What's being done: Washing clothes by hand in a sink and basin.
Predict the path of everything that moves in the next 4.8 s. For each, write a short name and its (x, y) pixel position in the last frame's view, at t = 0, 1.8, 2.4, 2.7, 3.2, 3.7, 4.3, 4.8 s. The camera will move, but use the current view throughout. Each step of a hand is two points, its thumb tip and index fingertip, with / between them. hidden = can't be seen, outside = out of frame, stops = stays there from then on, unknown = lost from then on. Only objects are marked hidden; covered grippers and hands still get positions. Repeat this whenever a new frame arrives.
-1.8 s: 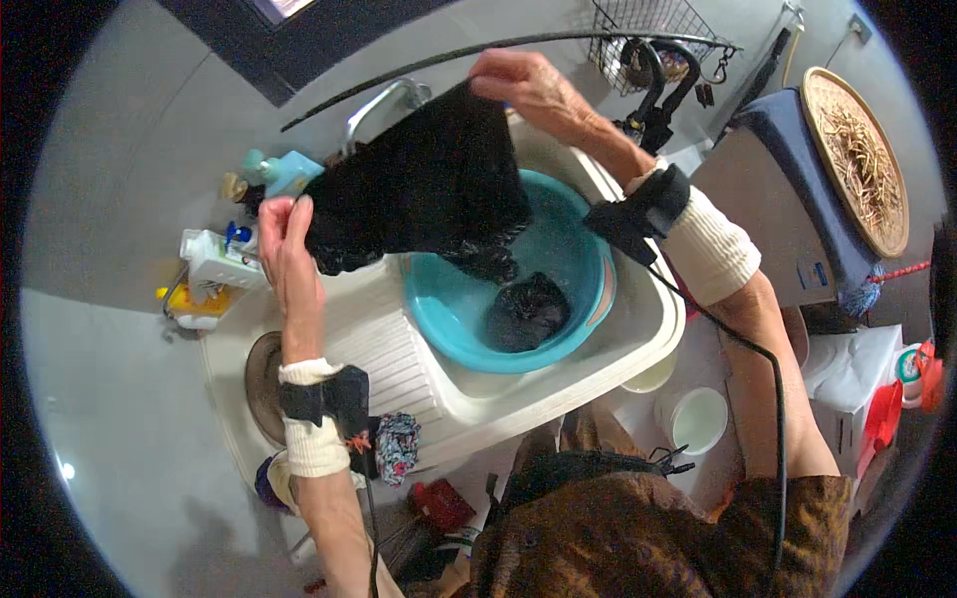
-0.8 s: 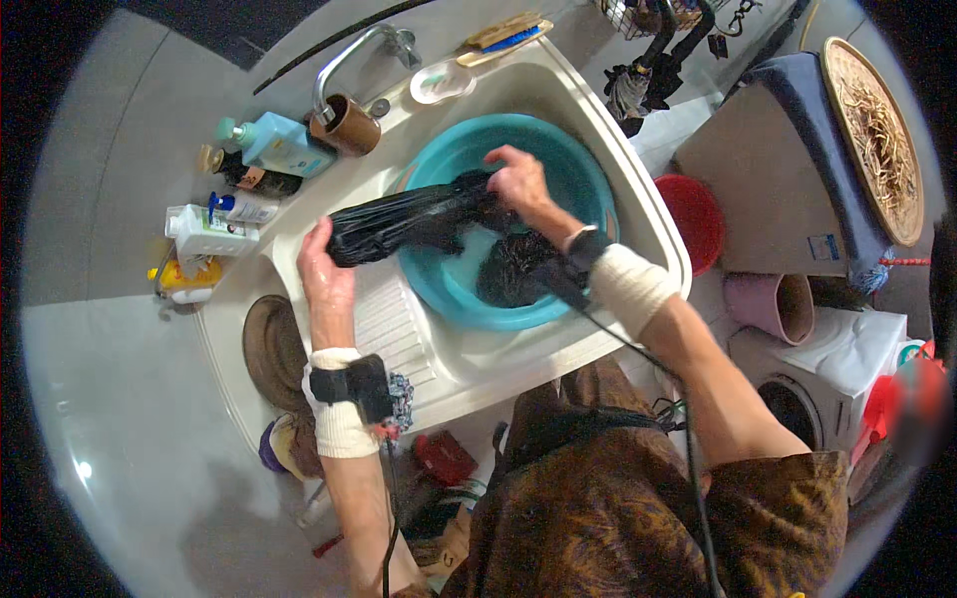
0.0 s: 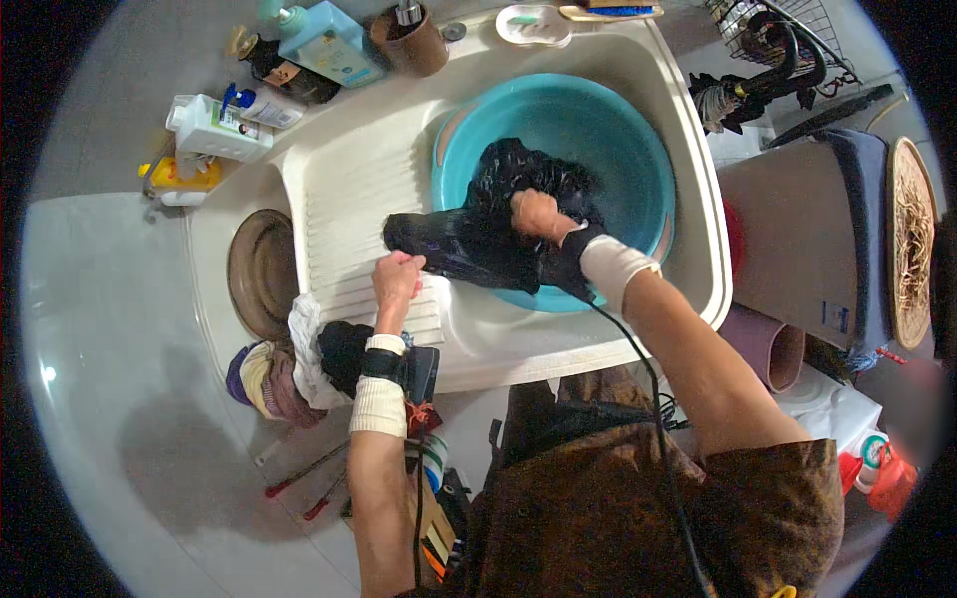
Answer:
wet black garment: (490, 232) (471, 210) (472, 218) (476, 201) (500, 228) (492, 234) (512, 206) (544, 197)
left hand: (418, 256)/(413, 271) (344, 252)/(356, 247) (337, 283)/(340, 283) (323, 259)/(326, 256) (353, 274)/(352, 260) (304, 249)/(307, 242) (294, 161)/(308, 156) (395, 148)/(410, 144)
right hand: (513, 215)/(519, 206) (578, 126)/(583, 122) (566, 154)/(566, 150) (617, 133)/(613, 133) (628, 197)/(632, 189) (653, 190)/(648, 179) (668, 95)/(653, 65) (659, 122)/(642, 107)

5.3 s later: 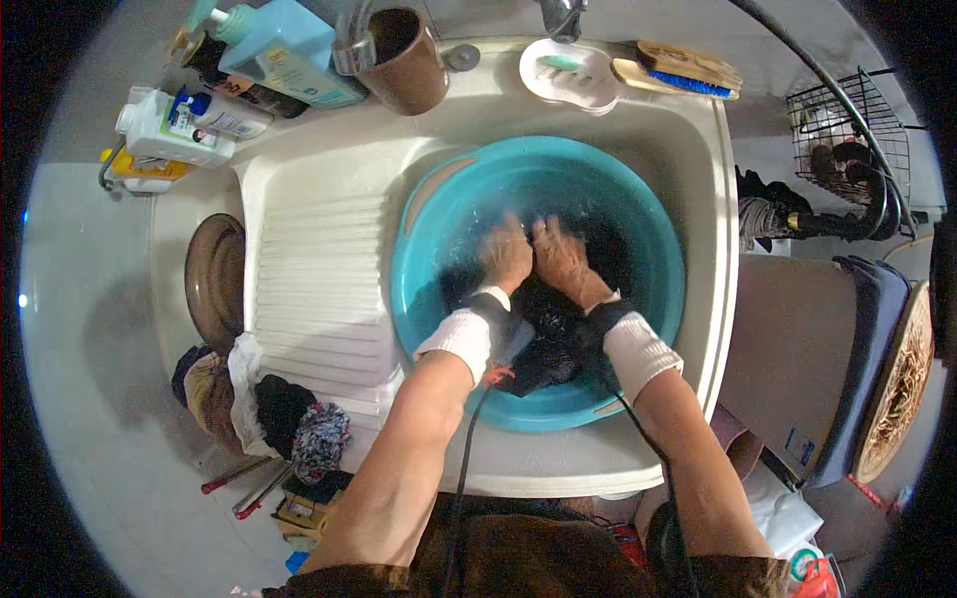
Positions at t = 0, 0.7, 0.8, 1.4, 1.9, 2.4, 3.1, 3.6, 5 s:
wet black garment: (535, 292) (532, 297) (533, 315) (553, 253) (544, 235) (515, 278) (547, 334) (537, 305) (524, 256)
left hand: (519, 236)/(510, 218) (301, 182)/(335, 193) (230, 164)/(275, 172) (501, 237)/(495, 234) (529, 255)/(529, 237) (253, 215)/(274, 218) (416, 319)/(405, 303) (544, 295)/(522, 261) (507, 308)/(493, 277)
right hand: (544, 245)/(543, 226) (782, 255)/(771, 164) (873, 287)/(871, 174) (609, 252)/(607, 215) (557, 260)/(558, 230) (819, 259)/(811, 187) (697, 296)/(707, 285) (585, 251)/(577, 210) (546, 240)/(530, 242)

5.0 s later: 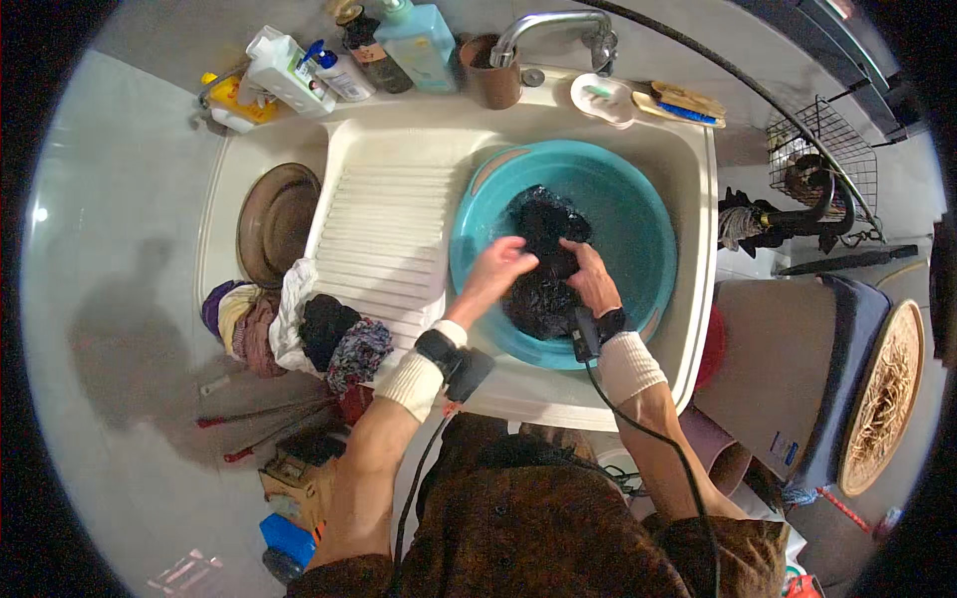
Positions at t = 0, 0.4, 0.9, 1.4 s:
left hand: (533, 260)/(523, 243) (542, 235)/(574, 218) (543, 216)/(549, 212) (545, 195)/(533, 161)
right hand: (564, 225)/(551, 226) (604, 257)/(580, 247) (516, 315)/(558, 266) (550, 275)/(539, 261)

